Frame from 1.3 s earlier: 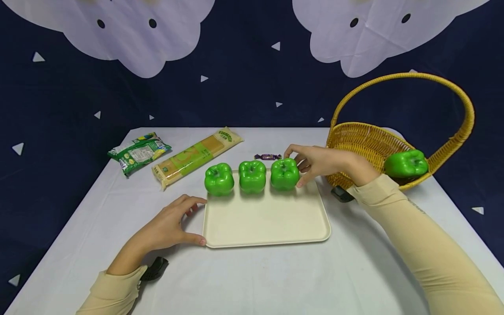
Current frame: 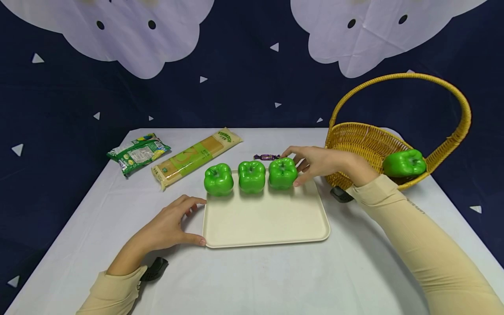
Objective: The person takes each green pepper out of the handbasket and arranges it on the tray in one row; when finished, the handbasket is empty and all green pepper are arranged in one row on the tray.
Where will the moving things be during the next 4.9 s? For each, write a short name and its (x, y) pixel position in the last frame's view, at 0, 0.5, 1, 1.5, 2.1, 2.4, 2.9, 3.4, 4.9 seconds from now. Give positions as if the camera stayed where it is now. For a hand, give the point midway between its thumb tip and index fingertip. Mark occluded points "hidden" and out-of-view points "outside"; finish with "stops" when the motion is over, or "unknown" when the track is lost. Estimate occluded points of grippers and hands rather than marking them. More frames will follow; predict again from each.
green bell pepper: (404, 164) (404, 164) (404, 164) (404, 164) (404, 164) (405, 165) (403, 165) (400, 163) (383, 158)
right hand: (288, 172) (293, 170) (325, 159) (371, 149) (393, 154) (395, 157) (398, 163) (401, 165) (378, 157)

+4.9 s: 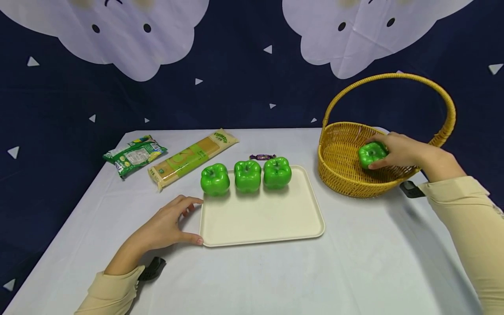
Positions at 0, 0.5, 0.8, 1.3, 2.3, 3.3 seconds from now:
green bell pepper: (373, 156) (367, 153) (362, 149) (348, 148) (313, 158) hidden
right hand: (370, 155) (365, 149) (361, 146) (349, 145) (315, 156) unknown

